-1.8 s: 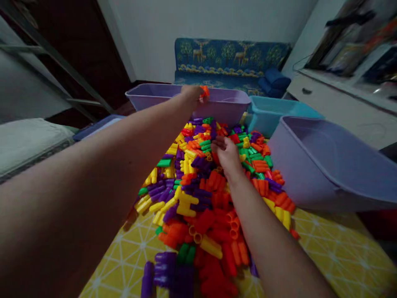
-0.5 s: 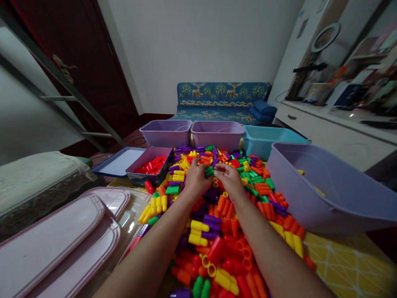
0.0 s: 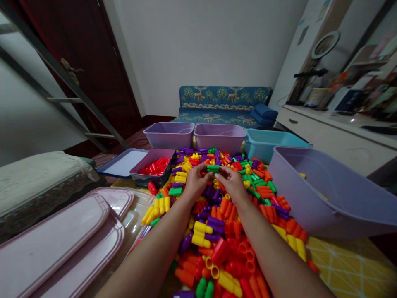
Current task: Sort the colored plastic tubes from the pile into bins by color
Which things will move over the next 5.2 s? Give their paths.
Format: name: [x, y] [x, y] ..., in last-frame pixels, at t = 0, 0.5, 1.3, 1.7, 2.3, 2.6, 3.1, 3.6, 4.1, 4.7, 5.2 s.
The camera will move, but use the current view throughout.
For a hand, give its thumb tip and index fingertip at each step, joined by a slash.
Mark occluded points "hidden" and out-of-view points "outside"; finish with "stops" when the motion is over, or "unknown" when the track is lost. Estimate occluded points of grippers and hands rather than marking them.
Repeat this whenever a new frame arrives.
green plastic tube piece: [213, 168] [213, 168] [213, 168] [213, 168] [213, 168] [213, 168] [213, 168] [233, 158] [253, 143] hidden hidden
right hand: [215, 175]/[215, 167] [214, 174]/[214, 169] [215, 173]/[213, 169] [215, 173]/[213, 169] [214, 174]/[213, 170] [215, 174]/[213, 169] [215, 173]/[214, 170] [236, 159]/[241, 152] [256, 148]/[259, 145] [239, 158]/[240, 153] [224, 167]/[224, 164]

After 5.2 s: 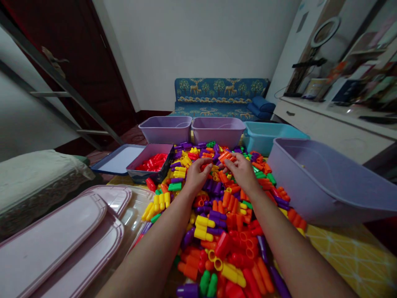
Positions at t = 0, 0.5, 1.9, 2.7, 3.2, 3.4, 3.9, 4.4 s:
handful of mostly red tubes: hidden [238, 252] [238, 252] [238, 252] [249, 274] [252, 281] [223, 196] [210, 184]
left hand: [211, 164]/[213, 161] [209, 163]/[213, 162] [227, 223]/[228, 188] [216, 187]/[218, 176] outside/[269, 269] [249, 286]/[261, 265] [223, 188]/[240, 189] [234, 273]/[257, 272]
right hand: [223, 160]/[224, 157] [222, 163]/[222, 161] [222, 166]/[220, 164] [220, 167]/[219, 165] [221, 168]/[218, 167] [220, 167]/[218, 167] [220, 167]/[219, 168] [224, 163]/[222, 163]

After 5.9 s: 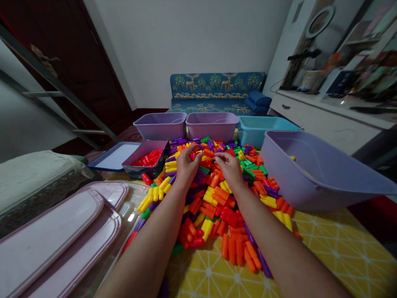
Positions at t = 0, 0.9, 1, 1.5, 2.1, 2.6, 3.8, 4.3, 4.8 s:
red plastic tube piece: [194, 155] [210, 158] [208, 159] [159, 147] hidden hidden hidden hidden hidden
red plastic tube piece: hidden hidden hidden hidden hidden hidden [200, 162] [204, 160] [175, 148]
left hand: [199, 153]/[199, 146] [205, 156]/[206, 152] [206, 157]/[207, 152] [159, 147]/[155, 143] [200, 160]/[203, 141] [205, 165]/[209, 156] [197, 151]/[201, 155] [205, 152]/[205, 150] [171, 146]/[173, 143]
right hand: [216, 157]/[214, 155] [209, 162]/[207, 155] [208, 162]/[206, 153] [209, 161]/[211, 154] [210, 161]/[209, 155] [210, 161]/[208, 158] [213, 161]/[210, 159] [217, 156]/[219, 148] [216, 159]/[217, 154]

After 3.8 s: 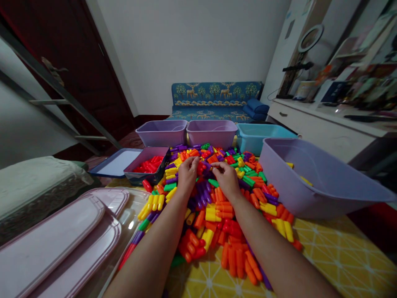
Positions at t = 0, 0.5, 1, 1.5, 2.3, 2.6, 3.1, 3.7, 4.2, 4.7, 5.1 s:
red plastic tube piece: [200, 169] [205, 167] [177, 154] hidden hidden hidden hidden hidden hidden hidden hidden
purple plastic tube piece: hidden [217, 159] hidden hidden [209, 166] [210, 166] [210, 166] [190, 143] [176, 127] [165, 121] hidden
left hand: [198, 158]/[202, 162] [205, 159]/[206, 157] [172, 152]/[175, 150] [148, 155]/[157, 147] [207, 172]/[208, 162] [208, 172]/[208, 163] [208, 172]/[208, 163] [192, 147]/[189, 142] [177, 131]/[179, 129] [165, 123]/[159, 121] [174, 128]/[167, 124]
right hand: [213, 168]/[210, 166] [218, 163]/[219, 155] [217, 166]/[217, 160] [216, 167]/[215, 162] [212, 169]/[211, 160] [212, 169]/[211, 160] [212, 169]/[211, 160] [212, 165]/[214, 160] [211, 169]/[209, 165] stops

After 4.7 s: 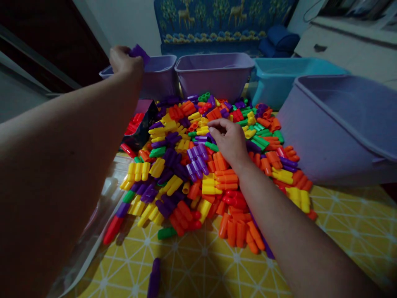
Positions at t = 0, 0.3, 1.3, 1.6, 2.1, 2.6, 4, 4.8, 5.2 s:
orange plastic tube piece: hidden hidden [222, 127] [216, 124] [209, 119] [209, 114] [215, 120] [215, 119] [212, 125]
left hand: [141, 59]/[131, 56] [155, 67]/[144, 60] [209, 129]/[210, 116] [203, 131]/[209, 113] [208, 126]/[211, 119] [210, 120]/[206, 116] [211, 122]/[211, 126] [209, 124]/[210, 120] [207, 120]/[208, 113]
right hand: [212, 129]/[207, 125] [212, 129]/[207, 126] [220, 126]/[224, 109] [212, 132]/[213, 115] [213, 124]/[215, 119] [213, 121]/[219, 106] [215, 118]/[215, 116] [214, 119]/[216, 118] [212, 122]/[214, 124]

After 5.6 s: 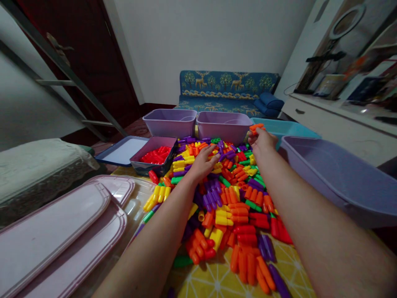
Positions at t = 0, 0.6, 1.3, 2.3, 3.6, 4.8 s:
yellow plastic tube piece: hidden hidden [214, 161] [217, 153] [222, 156] [315, 145]
left hand: [219, 155]/[217, 146] [219, 156]/[218, 147] [218, 162]/[218, 155] [227, 157]/[223, 145] [223, 154]/[224, 147] [221, 159]/[224, 155]
right hand: [256, 129]/[257, 129] [262, 131]/[267, 129] [230, 172]/[236, 161] [223, 159]/[224, 149] [226, 159]/[225, 156] [312, 145]/[302, 139]

